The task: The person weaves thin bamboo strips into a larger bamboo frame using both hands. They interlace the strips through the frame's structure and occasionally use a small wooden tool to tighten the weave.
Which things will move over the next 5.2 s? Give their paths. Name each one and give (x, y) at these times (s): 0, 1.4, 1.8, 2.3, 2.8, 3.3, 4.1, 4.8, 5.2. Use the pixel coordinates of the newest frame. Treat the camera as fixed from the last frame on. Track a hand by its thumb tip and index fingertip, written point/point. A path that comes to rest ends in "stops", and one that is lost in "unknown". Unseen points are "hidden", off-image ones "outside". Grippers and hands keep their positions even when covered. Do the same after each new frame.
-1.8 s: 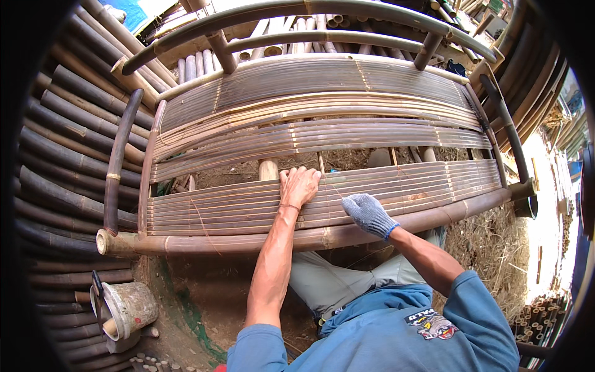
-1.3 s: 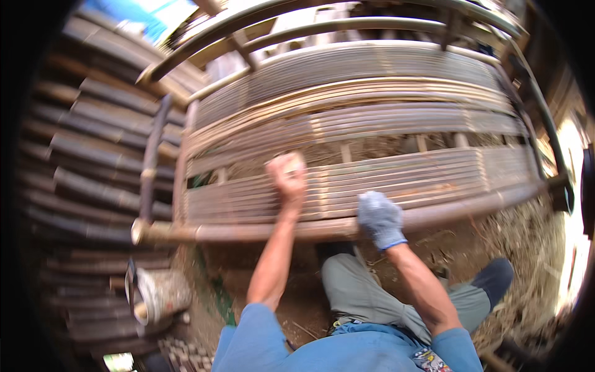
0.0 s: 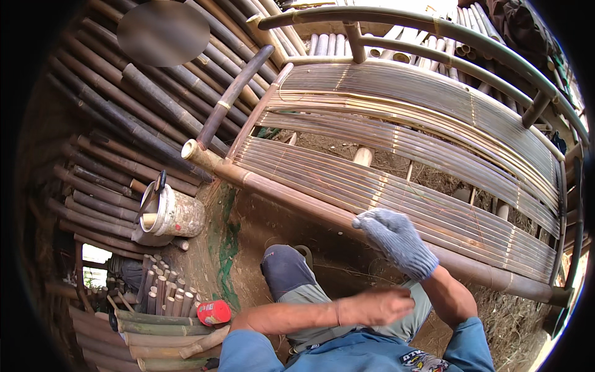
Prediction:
thin orange binding cord: (377, 274) (319, 173) (269, 136) (350, 235) (271, 149) (308, 170) (308, 168) (335, 144) (335, 145)
left hand: (405, 313)/(409, 305) (297, 143)/(298, 145) (263, 167)/(264, 164) (293, 209)/(288, 206) (269, 179)/(268, 162) (247, 126)/(248, 129) (287, 142)/(286, 133) (292, 133)/(289, 131) (286, 130)/(283, 132)
right hand: (363, 224)/(360, 230) (305, 147)/(311, 149) (290, 172)/(291, 130) (531, 336)/(530, 337) (297, 126)/(302, 134) (315, 141)/(328, 151) (304, 173)/(310, 179) (358, 140)/(363, 145) (354, 143)/(359, 149)

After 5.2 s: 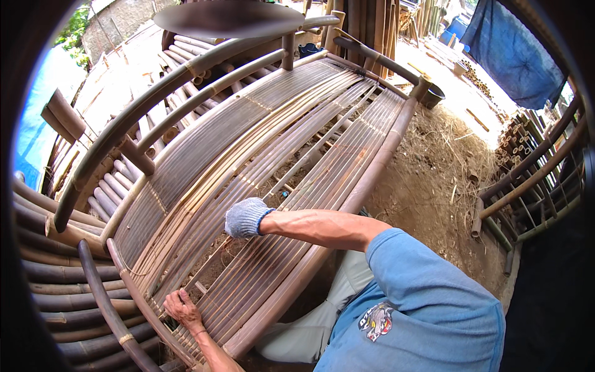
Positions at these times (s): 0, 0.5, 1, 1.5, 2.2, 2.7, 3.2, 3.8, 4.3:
thin orange binding cord: (221, 247) (249, 253) (219, 244) (213, 231) (186, 288) (318, 237) (254, 325) (220, 316) (207, 302)
left hand: (181, 290)/(180, 295) (190, 292)/(191, 297) (200, 292)/(194, 292) (195, 285)/(195, 283) (190, 285)/(194, 286) (195, 286)/(184, 275) (330, 322)/(322, 320) (199, 283)/(202, 290) (201, 286)/(206, 294)
right hand: (233, 225)/(238, 225) (249, 226)/(252, 225) (244, 190)/(249, 201) (256, 134)/(263, 133) (201, 286)/(192, 276) (476, 169)/(471, 175) (218, 292)/(235, 302) (207, 269)/(217, 261) (228, 298)/(237, 292)

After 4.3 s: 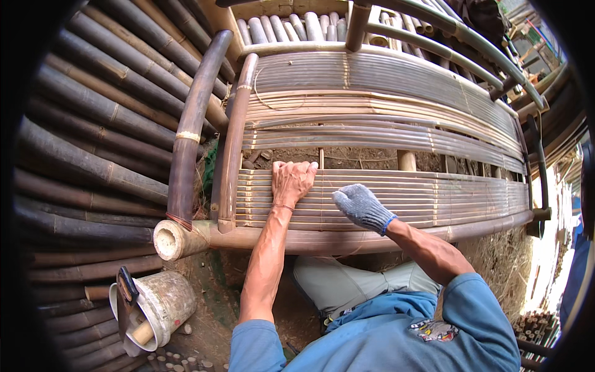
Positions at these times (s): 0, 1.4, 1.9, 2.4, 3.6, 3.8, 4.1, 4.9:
thin orange binding cord: (327, 186) (336, 199) stops
thin orange binding cord: hidden (466, 166) (413, 170) (429, 170) (434, 198) (434, 198) (443, 186) (465, 192)
left hand: (314, 168)/(306, 178) (413, 155)/(414, 155) (422, 173)/(414, 172) (435, 168)/(432, 170) (432, 173)/(422, 177) (431, 175)/(421, 166) (431, 193)/(423, 174) (444, 204)/(430, 176)
right hand: (336, 200)/(344, 202) (520, 176)/(515, 178) (428, 170)/(425, 171) (444, 173)/(457, 154) (493, 230)/(501, 218) (448, 191)/(454, 186) (451, 193)/(449, 190) (455, 219)/(458, 221)

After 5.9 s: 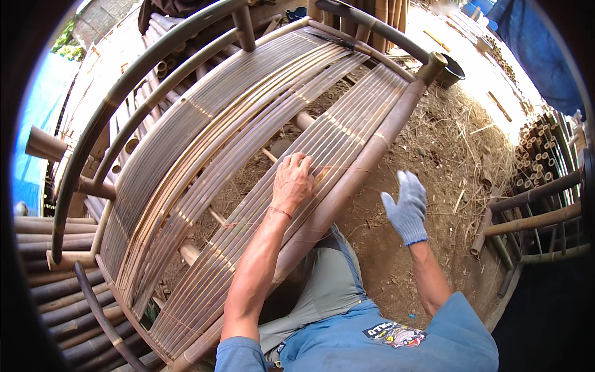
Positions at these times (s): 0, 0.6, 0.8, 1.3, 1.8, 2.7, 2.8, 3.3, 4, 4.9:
thin orange binding cord: (244, 228) (244, 228) (244, 228) (244, 228) (244, 228) (244, 228) (244, 228) (244, 228) (217, 229) (246, 230)
thin orange binding cord: (324, 173) (291, 162) (281, 177) (282, 161) (379, 180) (301, 180) (297, 183) (300, 173) stops
left hand: (310, 177)/(312, 158) (254, 172)/(261, 167) (261, 179)/(264, 177) (269, 154)/(272, 156) (369, 190)/(368, 183) (281, 167)/(279, 173) (282, 166)/(280, 172) (282, 203)/(283, 187) (233, 243)/(226, 235) (227, 225)/(229, 230)
right hand: (386, 195)/(402, 172) (367, 93)/(365, 97) (300, 127)/(303, 128) (285, 162)/(280, 157) (493, 124)/(485, 127) (325, 193)/(325, 191) (319, 198)/(318, 195) (383, 145)/(385, 149) (218, 202)/(224, 200) (274, 238)/(278, 237)

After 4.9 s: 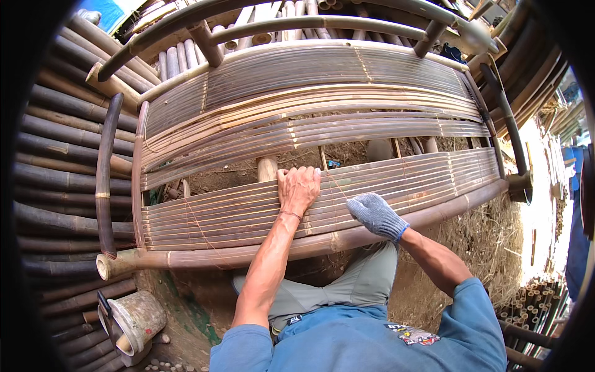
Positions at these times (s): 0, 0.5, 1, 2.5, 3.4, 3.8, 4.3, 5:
thin orange binding cord: (340, 189) hidden hidden (432, 176) stops
thin orange binding cord: hidden hidden hidden (512, 185) (464, 144) (515, 170) (531, 190) (511, 167)
left hand: (317, 170)/(312, 176) (343, 175)/(343, 159) (377, 162)/(377, 175) (504, 182)/(502, 180) (461, 143)/(458, 146) (460, 132)/(458, 136) (522, 179)/(514, 178) (498, 126)/(493, 131)
right hand: (355, 212)/(357, 213) (334, 210)/(337, 213) (338, 211)/(341, 212) (510, 196)/(513, 177) (464, 147)/(460, 141) (544, 193)/(540, 197) (557, 228)/(555, 230) (525, 227)/(525, 229)

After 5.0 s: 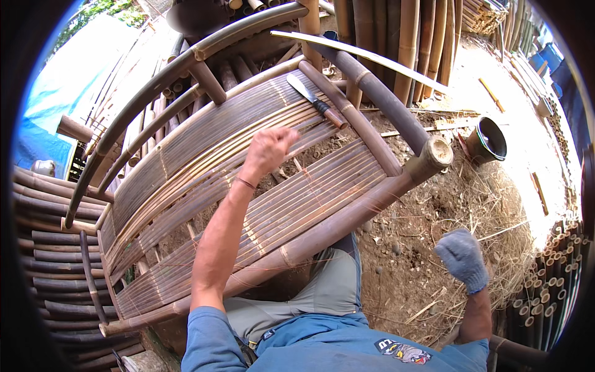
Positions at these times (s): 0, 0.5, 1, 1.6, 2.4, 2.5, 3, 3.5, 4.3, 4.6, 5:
thin orange binding cord: (321, 186) (359, 192) (317, 189) (300, 155) (335, 190) (378, 214) (395, 224) hidden hidden hidden hidden
long thin bamboo slat: (253, 184) (253, 184) (253, 184) (253, 184) (253, 184) (253, 184) (253, 184) (226, 196) (173, 244) (174, 244) (219, 212)
left hand: (292, 131)/(292, 143) (350, 127)/(329, 131) (294, 175)/(290, 183) (313, 183)/(302, 172) (297, 167)/(293, 154) (325, 152)/(327, 140) (393, 142)/(389, 139) (213, 208)/(207, 199) (219, 217)/(209, 223) (219, 224)/(205, 225) (263, 189)/(256, 181)
right hand: (436, 250)/(441, 252) (544, 273)/(544, 274) (332, 202)/(350, 175) (323, 118)/(330, 133) (404, 206)/(395, 208) (456, 243)/(450, 254) (405, 306)/(411, 303) (335, 152)/(345, 138) (322, 143)/(327, 143) (327, 146)/(331, 149) (330, 166)/(344, 153)

